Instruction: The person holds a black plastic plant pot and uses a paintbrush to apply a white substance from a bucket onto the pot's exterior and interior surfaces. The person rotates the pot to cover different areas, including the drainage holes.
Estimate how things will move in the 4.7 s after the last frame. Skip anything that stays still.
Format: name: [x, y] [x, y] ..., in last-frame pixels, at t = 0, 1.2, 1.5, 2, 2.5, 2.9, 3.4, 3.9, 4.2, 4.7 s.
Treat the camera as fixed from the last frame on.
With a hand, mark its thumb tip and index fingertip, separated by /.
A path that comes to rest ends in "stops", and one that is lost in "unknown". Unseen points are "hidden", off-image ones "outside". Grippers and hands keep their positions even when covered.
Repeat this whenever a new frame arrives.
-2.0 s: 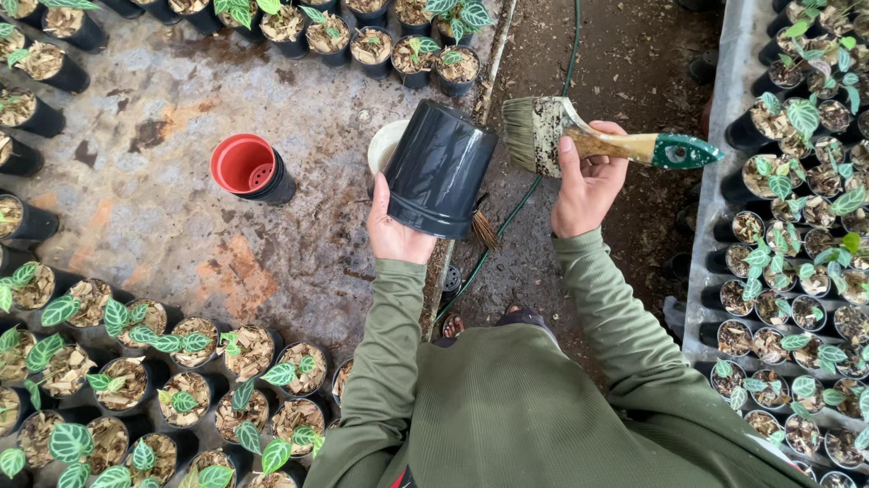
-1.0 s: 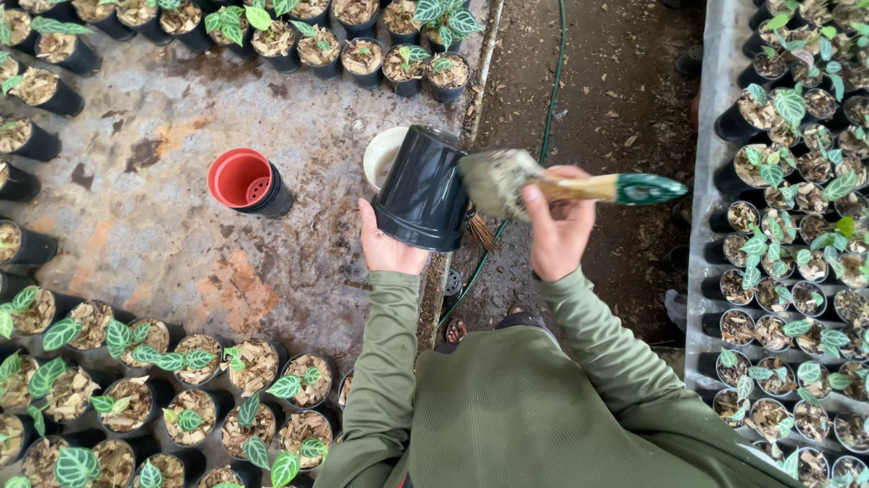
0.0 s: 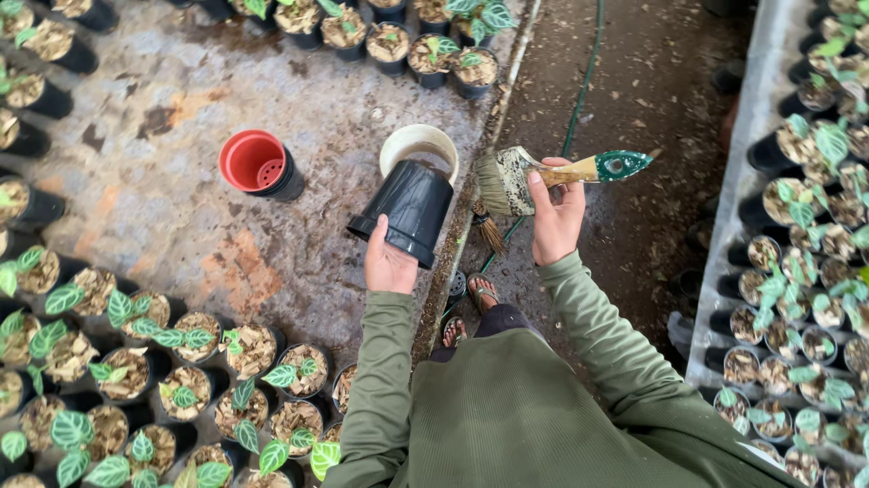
black plastic plant pot: [405, 211] [375, 240] [376, 237] [396, 202] [416, 134] [438, 143] [483, 171] [491, 179] [487, 181] [488, 187]
wide paintbrush with green-tipped wooden handle: [554, 175] [421, 176] [425, 173] [479, 132] [496, 135] [559, 150] [661, 148] [669, 132] [613, 161] [624, 176]
left hand: [382, 220]/[391, 205] [388, 252]/[369, 247] [387, 249]/[370, 245] [369, 219]/[378, 205] [371, 159]/[403, 133] [424, 148]/[437, 131] [461, 176]/[471, 159] [479, 198]/[485, 184] [479, 197]/[483, 180] [459, 191]/[471, 172]
right hand: [533, 179]/[545, 164] [420, 182]/[421, 173] [423, 177]/[421, 168] [488, 117]/[469, 130] [475, 152]/[490, 124] [529, 161]/[558, 135] [618, 148]/[658, 129] [622, 133]/[664, 112] [576, 170]/[609, 141] [591, 180]/[633, 157]

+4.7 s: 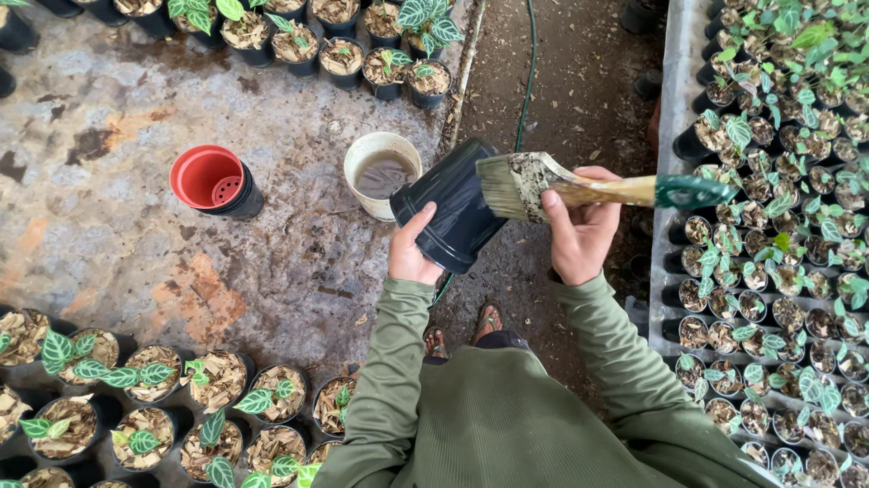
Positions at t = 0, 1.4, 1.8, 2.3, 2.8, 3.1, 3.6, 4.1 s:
black plastic plant pot: [456, 205] [408, 241] [427, 250] [377, 250] [342, 273] [347, 279] [346, 287] [341, 290]
wide paintbrush with green-tipped wooden handle: [587, 188] [559, 199] [563, 187] [539, 153] [407, 162] [367, 173] [356, 193] [363, 190]
left hand: [429, 210]/[438, 190] [364, 226]/[381, 202] [365, 246]/[380, 231] [331, 252]/[354, 239] [333, 283]/[337, 282] [346, 289]/[350, 285] [350, 298]/[347, 294] [333, 308]/[332, 305]
right hand: [557, 194]/[593, 171] [540, 206]/[559, 186] [555, 190]/[565, 171] [538, 153]/[535, 147] [406, 165]/[404, 155] [369, 177]/[365, 167] [358, 197]/[353, 189] [358, 191]/[366, 190]

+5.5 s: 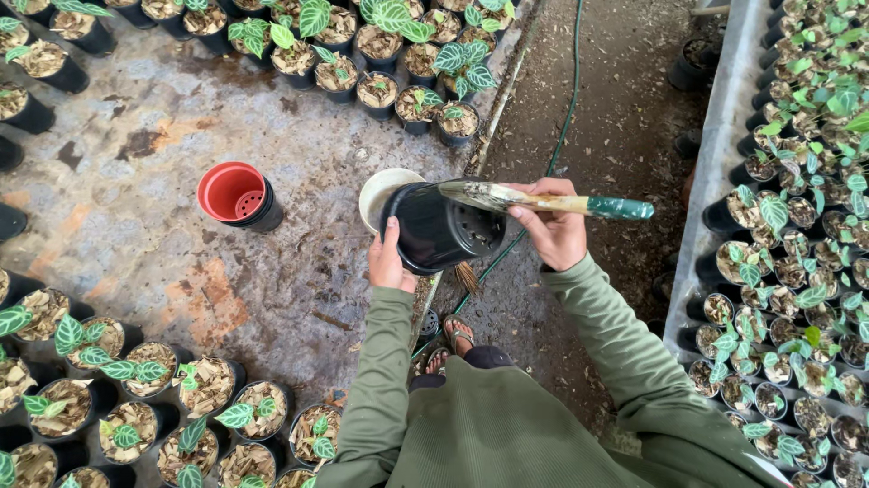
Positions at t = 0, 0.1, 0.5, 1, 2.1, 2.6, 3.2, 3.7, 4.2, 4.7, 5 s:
black plastic plant pot: [440, 226] [437, 224] [440, 227] [443, 229] [420, 211] [411, 209] [437, 220] [414, 199] [440, 219] [419, 200] [419, 196]
wide paintbrush with green-tipped wooden handle: [536, 202] [545, 204] [549, 204] [549, 199] [541, 210] [523, 220] [546, 180] [528, 231] [564, 187] [538, 242] [550, 238]
left hand: [391, 222]/[401, 214] [386, 222]/[398, 213] [389, 224]/[399, 217] [392, 224]/[401, 217] [372, 215]/[381, 205] [363, 209]/[370, 202] [394, 216]/[398, 207] [372, 205]/[377, 198] [397, 216]/[404, 206] [369, 206]/[376, 195] [371, 204]/[376, 191]
right hand: [517, 211]/[534, 192] [529, 212]/[545, 193] [533, 216]/[542, 197] [530, 205]/[548, 185] [531, 219]/[546, 201] [507, 229]/[522, 209] [530, 183]/[550, 164] [509, 239]/[523, 220] [546, 191]/[566, 172] [523, 249]/[539, 231] [532, 246]/[548, 227]

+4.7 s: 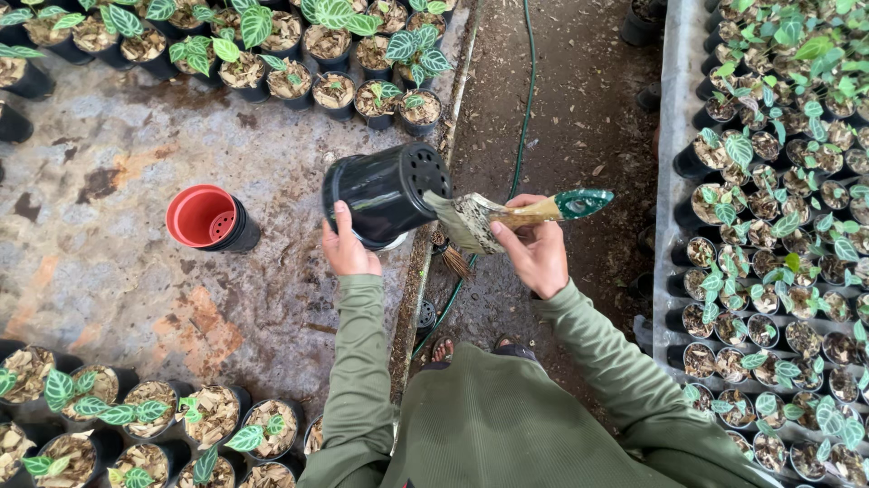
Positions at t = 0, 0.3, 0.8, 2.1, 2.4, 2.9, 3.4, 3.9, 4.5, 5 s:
black plastic plant pot: [387, 194] [387, 189] [404, 198] [379, 201] [395, 202] [380, 201] [405, 212] [397, 204] [397, 211] [376, 203]
wide paintbrush with green-tipped wooden handle: [511, 216] [521, 209] [551, 170] [509, 189] [550, 171] [514, 208] [545, 179] [544, 190] [554, 176] [529, 179]
left hand: [337, 207]/[343, 195] [339, 205]/[342, 191] [359, 212]/[363, 201] [332, 219]/[336, 206] [345, 217]/[350, 205] [330, 219]/[338, 207] [352, 218]/[359, 207] [342, 210]/[352, 198] [338, 218]/[348, 204] [326, 224]/[346, 210]
right hand: [497, 225]/[510, 205] [505, 221]/[518, 199] [529, 173]/[554, 160] [491, 198]/[505, 177] [524, 175]/[547, 160] [499, 216]/[511, 195] [522, 185]/[553, 165] [523, 196]/[545, 177] [535, 177]/[558, 163] [514, 182]/[528, 167]

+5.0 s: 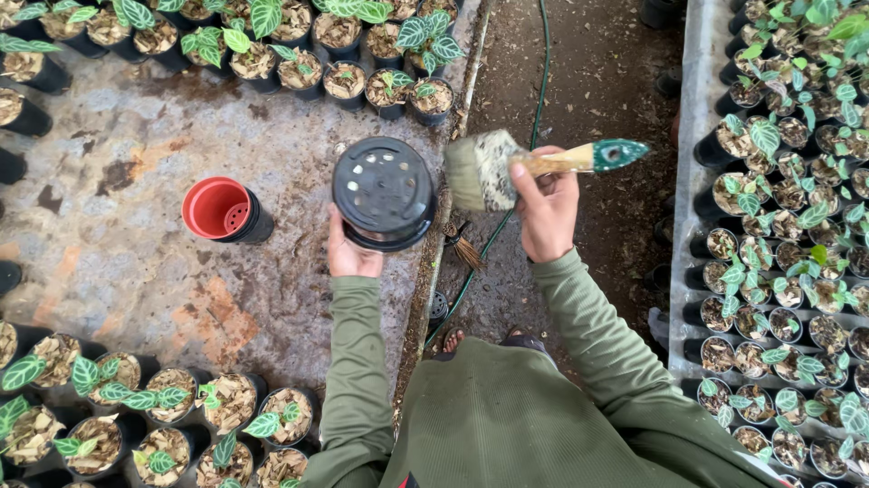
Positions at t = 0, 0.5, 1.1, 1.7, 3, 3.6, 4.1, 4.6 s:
black plastic plant pot: [384, 192] [391, 195] [390, 187] [368, 187] [357, 262] [367, 215] [421, 133] [456, 117]
wide paintbrush with green-tipped wooden handle: [536, 164] [503, 171] [480, 161] [469, 107] [371, 197] [398, 115] [483, 28] [535, 6]
left hand: [335, 214]/[355, 200] [353, 223]/[360, 215] [352, 220]/[365, 204] [337, 226]/[347, 208] [342, 301]/[345, 286] [339, 248]/[347, 237] [374, 144]/[382, 141] [410, 118]/[415, 117]
right hand: [521, 167]/[536, 151] [488, 172]/[504, 157] [467, 166]/[482, 145] [455, 116]/[464, 96] [372, 199]/[371, 191] [399, 93]/[386, 108] [477, 42]/[478, 17] [522, 28]/[523, 5]

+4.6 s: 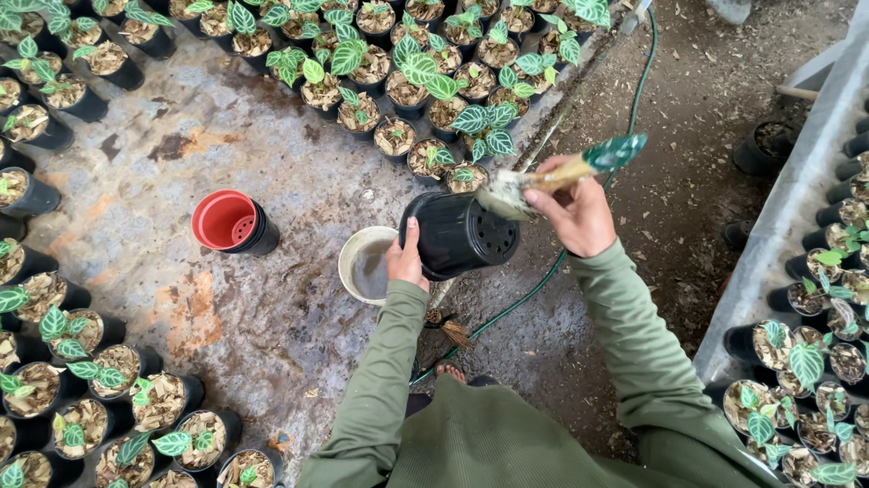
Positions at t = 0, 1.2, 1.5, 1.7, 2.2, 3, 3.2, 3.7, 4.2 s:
black plastic plant pot: [459, 233] [445, 211] [457, 212] [441, 212] [428, 213] [391, 225] [390, 234] [384, 246] [383, 252]
wide paintbrush with green-tipped wooden handle: [550, 180] [563, 231] [592, 192] [545, 224] [532, 228] [520, 255] [532, 230] [533, 257] [554, 233]
left hand: [410, 221]/[421, 218] [395, 209]/[404, 201] [407, 206]/[417, 198] [393, 205]/[401, 199] [382, 210]/[388, 202] [339, 225]/[351, 219] [340, 233]/[350, 227] [335, 247]/[344, 237] [327, 250]/[337, 239]
right hand: [530, 196]/[539, 175] [549, 235]/[564, 219] [574, 196]/[589, 189] [531, 227]/[545, 211] [509, 231]/[532, 215] [502, 253]/[523, 244] [512, 223]/[536, 217] [514, 247]/[536, 246] [531, 224]/[558, 222]

